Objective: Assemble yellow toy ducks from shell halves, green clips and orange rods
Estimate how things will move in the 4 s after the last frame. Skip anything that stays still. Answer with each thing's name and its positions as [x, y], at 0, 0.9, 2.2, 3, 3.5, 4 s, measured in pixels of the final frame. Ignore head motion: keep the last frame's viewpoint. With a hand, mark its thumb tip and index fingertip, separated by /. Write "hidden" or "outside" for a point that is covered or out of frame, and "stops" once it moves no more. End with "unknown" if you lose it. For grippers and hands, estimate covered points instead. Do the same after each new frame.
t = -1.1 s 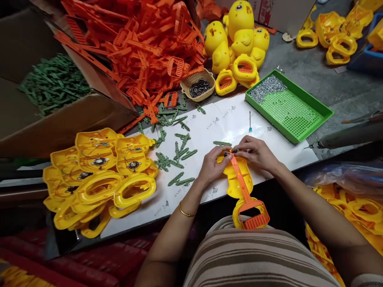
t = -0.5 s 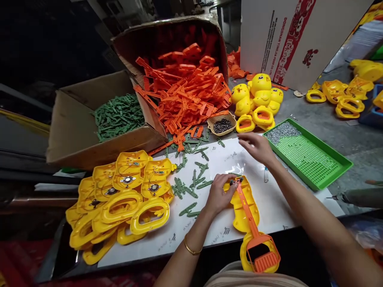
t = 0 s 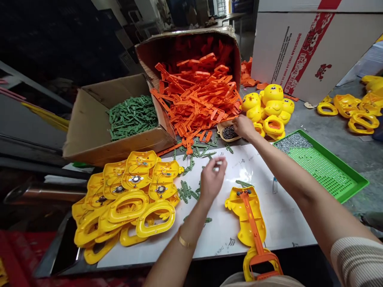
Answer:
small tan woven basket: [229, 131] [242, 133] [231, 126] stops
bunch of small dark metal springs: [229, 132] [243, 134] [241, 148] stops
left hand: [226, 159]/[226, 157] [227, 147]/[228, 143] [237, 159]/[236, 146] [235, 168]/[235, 162] [240, 169]/[241, 158] [239, 170]/[244, 163]
right hand: [232, 124]/[232, 122] [252, 125]/[247, 114] [242, 125]/[241, 116] [251, 165]/[246, 162] [250, 162]/[241, 156] [252, 163]/[243, 159]

